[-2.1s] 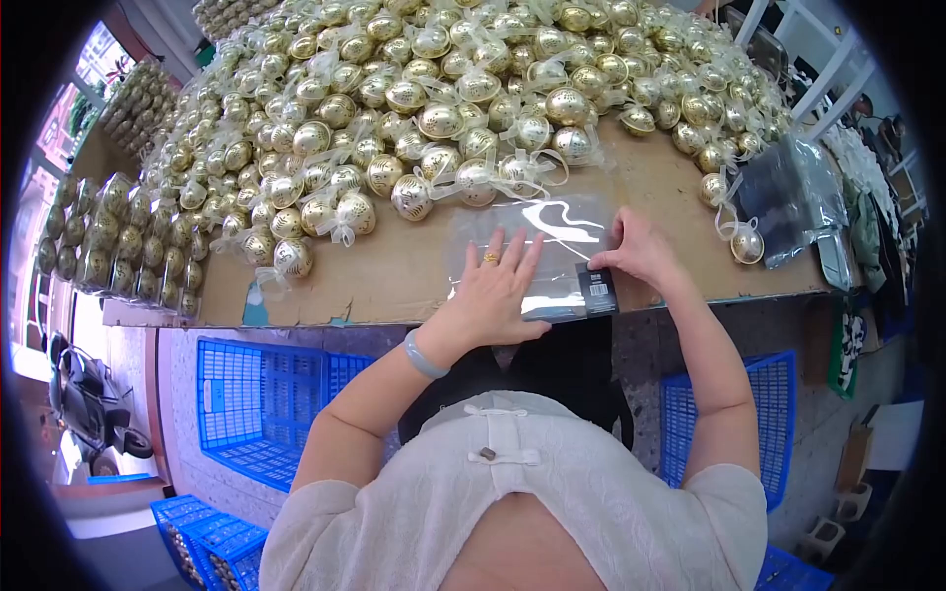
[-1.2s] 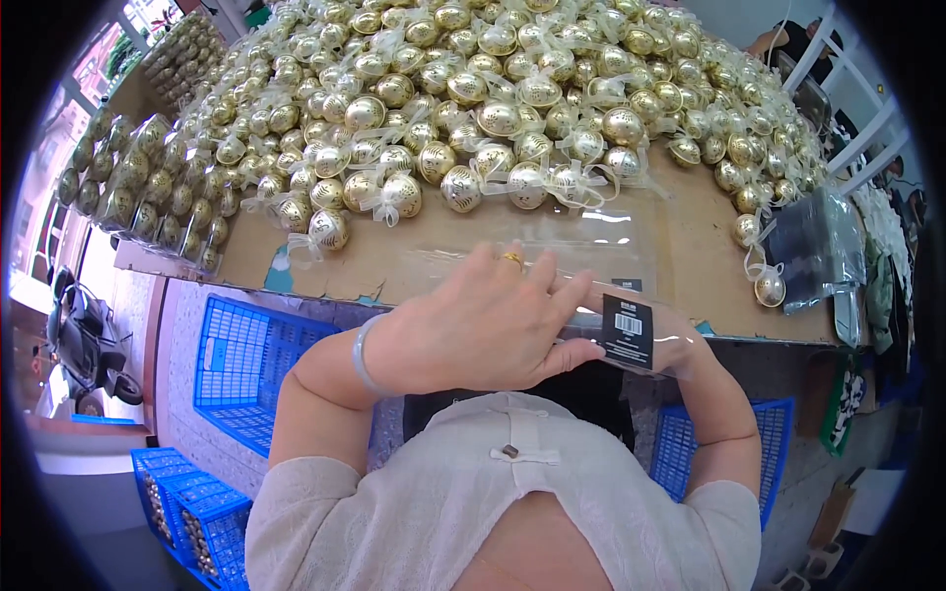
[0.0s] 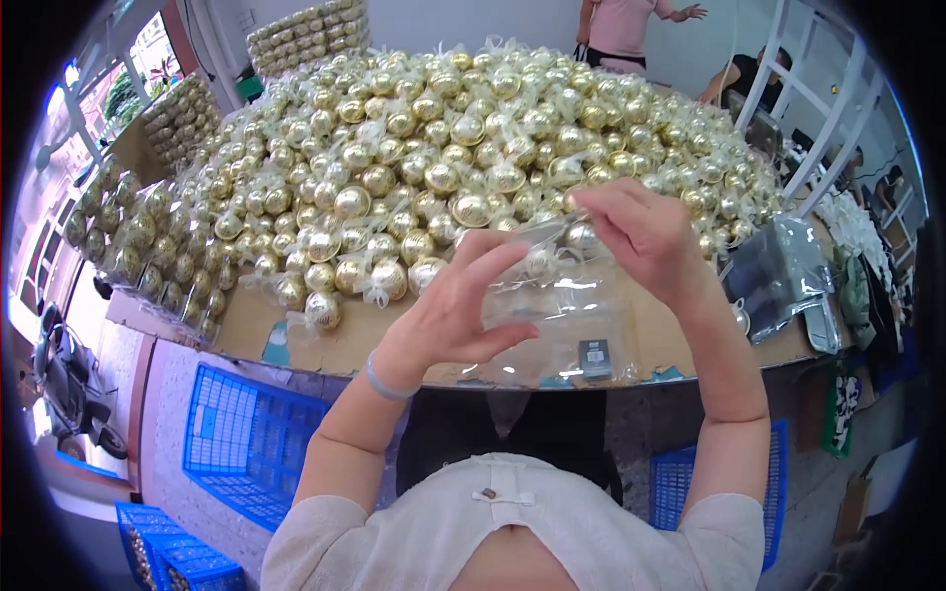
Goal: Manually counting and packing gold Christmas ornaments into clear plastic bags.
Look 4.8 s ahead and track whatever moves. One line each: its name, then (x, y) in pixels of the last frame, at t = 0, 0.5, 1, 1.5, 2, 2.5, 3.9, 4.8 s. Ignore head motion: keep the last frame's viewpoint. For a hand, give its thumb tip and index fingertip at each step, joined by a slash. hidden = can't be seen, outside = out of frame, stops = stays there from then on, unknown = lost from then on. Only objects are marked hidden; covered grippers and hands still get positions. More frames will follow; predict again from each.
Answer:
clear plastic package with black label: (544, 273) (548, 285) (542, 298) (546, 303) (559, 314) (563, 323) (549, 337) (492, 321)
left hand: (531, 332)/(535, 245) (539, 324)/(481, 250) (528, 317)/(504, 270) (519, 312)/(520, 282) (556, 341)/(542, 310) (567, 358)/(556, 328) (556, 369)/(550, 353) (435, 347)/(416, 313)
right hand: (594, 208)/(582, 185) (680, 183)/(679, 166) (581, 309)/(599, 281) (604, 277)/(612, 277) (572, 338)/(573, 317) (596, 325)/(599, 301) (581, 333)/(591, 325) (567, 268)/(575, 235)

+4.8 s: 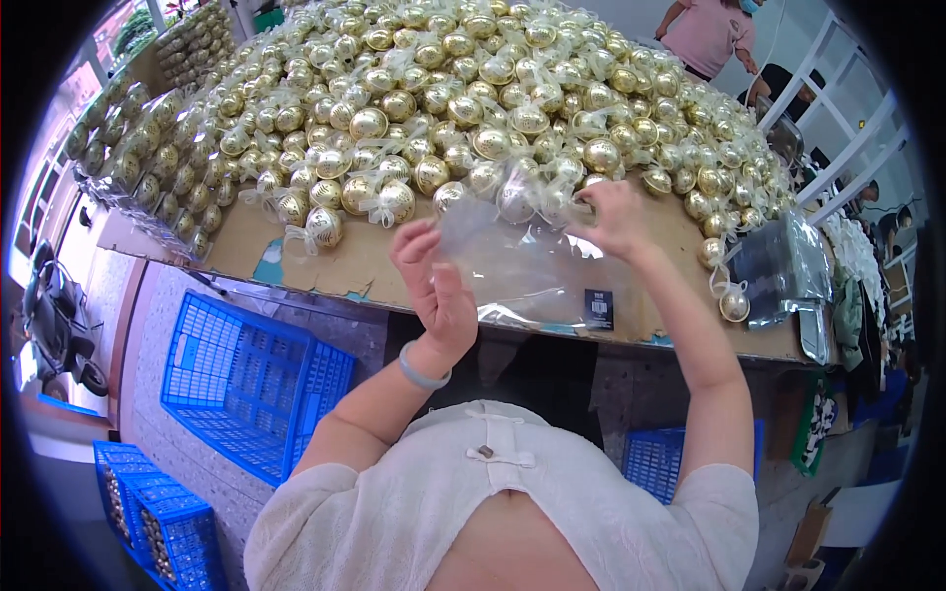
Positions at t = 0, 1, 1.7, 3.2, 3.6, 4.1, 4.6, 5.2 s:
clear plastic package with black label: (506, 248) (527, 272) (534, 272) (535, 274) (532, 271) (532, 278) (542, 273) (541, 274)
gold ornament with ribbon: (559, 204) (563, 274) hidden hidden hidden hidden hidden hidden
gold ornament with ribbon: (452, 199) (452, 199) (452, 199) (475, 288) hidden hidden hidden hidden
gold ornament with ribbon: (516, 201) (516, 201) (516, 201) (516, 201) (516, 201) (506, 206) (627, 285) hidden
left hand: (442, 268)/(425, 232) (477, 315)/(460, 222) (491, 319)/(479, 235) (492, 320)/(479, 236) (472, 286)/(486, 240) (462, 283)/(478, 244) (454, 283)/(479, 226) (487, 288)/(508, 256)
right hand: (578, 218)/(590, 187) (566, 302)/(568, 257) (543, 297)/(515, 269) (505, 301)/(489, 276) (597, 263)/(586, 255) (505, 212)/(485, 201) (604, 303)/(619, 272) (515, 275)/(505, 245)

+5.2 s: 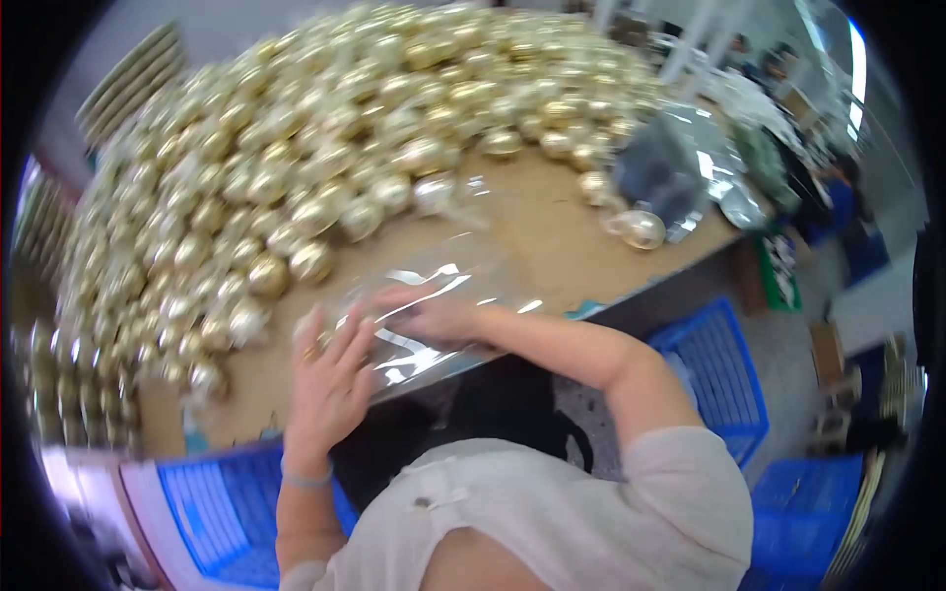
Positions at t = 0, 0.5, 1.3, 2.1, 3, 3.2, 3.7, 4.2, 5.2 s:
clear plastic package with black label: (414, 318) (387, 335) (393, 332) (412, 329) (427, 310) (430, 306) (430, 304) (424, 308) (417, 311)
gold ornament with ribbon: (433, 194) (437, 197) (419, 330) hidden hidden hidden hidden hidden hidden
gold ornament with ribbon: (641, 229) (641, 229) (641, 229) (619, 225) (499, 199) (519, 201) (512, 251) (512, 251) (467, 289)
gold ornament with ribbon: (596, 188) (596, 188) (596, 188) (596, 188) (579, 150) (569, 153) (548, 185) (558, 123) (599, 202)
gold ornament with ribbon: hidden hidden (575, 157) (575, 157) (551, 139) (541, 145) (536, 165) (506, 137) (512, 168)
left hand: (368, 368)/(369, 325) (371, 368)/(368, 327) (366, 370)/(360, 317) (373, 376)/(381, 340) unknown
right hand: (392, 329)/(367, 305) (430, 218)/(459, 180) (453, 340)/(421, 301) (601, 213)/(628, 194) (548, 140)/(571, 130) (536, 159)/(561, 139) (545, 200)/(551, 160) (567, 105)/(549, 114) (496, 312)/(486, 262)

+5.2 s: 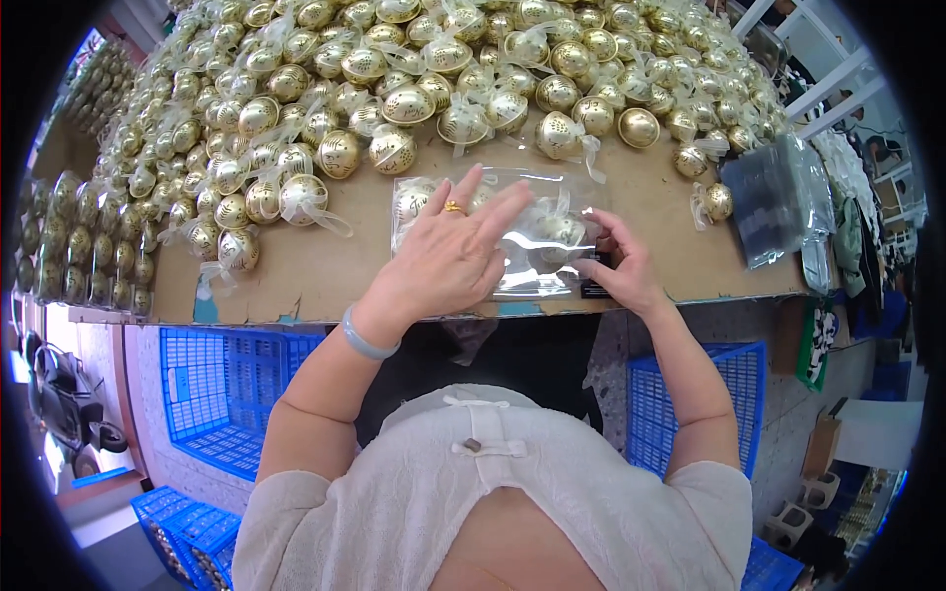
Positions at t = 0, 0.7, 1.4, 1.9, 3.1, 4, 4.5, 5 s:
clear plastic package with black label: (500, 236) hidden hidden (502, 230) (481, 190) (486, 190) (494, 191) (499, 192)
gold ornament with ribbon: (715, 202) (711, 195) (638, 233) (547, 260) hidden hidden hidden hidden
right hand: (575, 268)/(584, 213) (663, 167)/(692, 155) (620, 258)/(632, 206) (561, 264)/(552, 236) (515, 187)/(542, 160) (512, 182)/(511, 146) (485, 201)/(485, 156) (500, 162)/(509, 146)

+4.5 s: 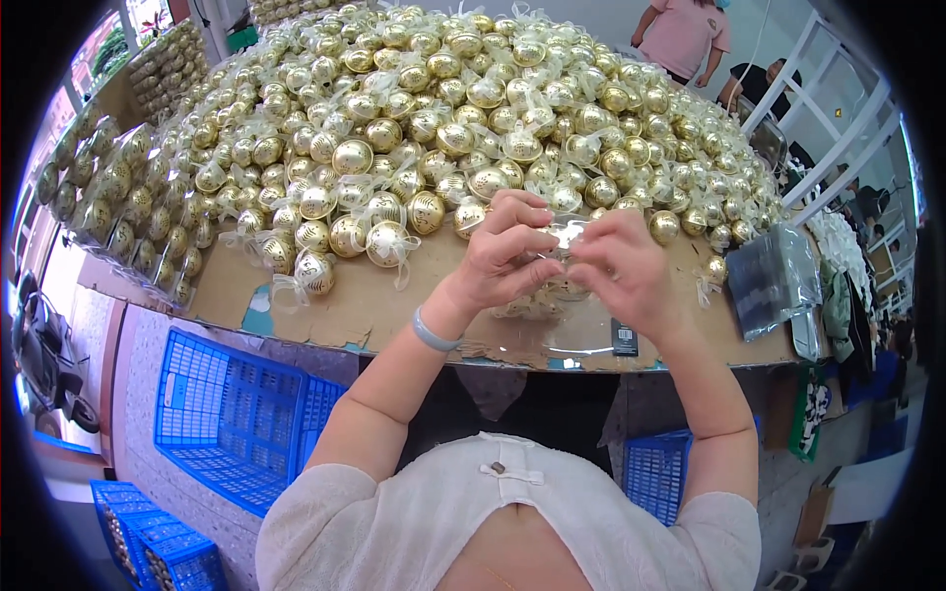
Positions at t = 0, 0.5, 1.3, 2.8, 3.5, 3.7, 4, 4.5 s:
clear plastic package with black label: (554, 266) (558, 268) (565, 272) (545, 256) (372, 158) (80, 148) (98, 154) (100, 162)
left hand: (561, 272)/(553, 243) (565, 279)/(557, 240) (565, 287)/(558, 254) (566, 267)/(559, 243) (276, 202)/(258, 189) (51, 182)/(55, 183) (61, 173)/(61, 178) (53, 219)/(47, 243)
right hand: (568, 269)/(576, 237) (583, 242)/(592, 232) (588, 255)/(599, 247) (578, 263)/(579, 230) (509, 89)/(495, 78) (508, 141)/(492, 118) (588, 117)/(565, 93) (734, 373)/(704, 337)

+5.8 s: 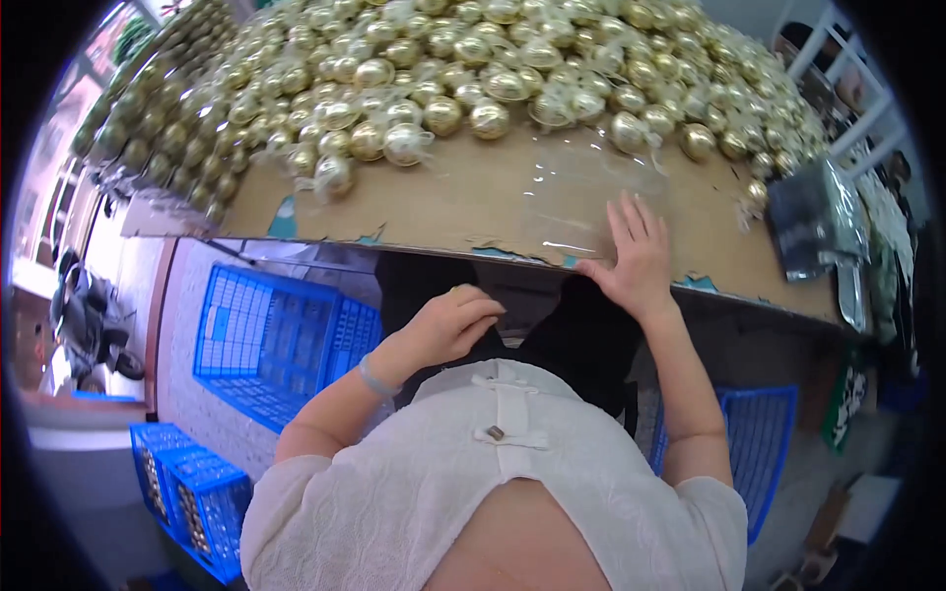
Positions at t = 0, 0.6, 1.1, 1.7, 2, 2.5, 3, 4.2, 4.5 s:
clear plastic package with black label: (591, 207) (571, 241) (574, 226) (576, 250) (563, 219) (583, 202) (567, 164) (587, 175) (593, 184)
left hand: (485, 328)/(491, 306) (584, 311)/(589, 210) (566, 293)/(592, 201) (578, 302)/(629, 220) (584, 237)/(582, 180) (555, 211)/(573, 129) (537, 161)/(492, 73) (576, 187)/(563, 144) (595, 212)/(578, 165)
right hand: (572, 273)/(587, 236) (621, 254)/(651, 211) (631, 231)/(644, 220) (569, 275)/(556, 249) (581, 223)/(573, 203) (649, 163)/(638, 145) (619, 166)/(650, 124) (598, 186)/(608, 156) (608, 174)/(618, 145)

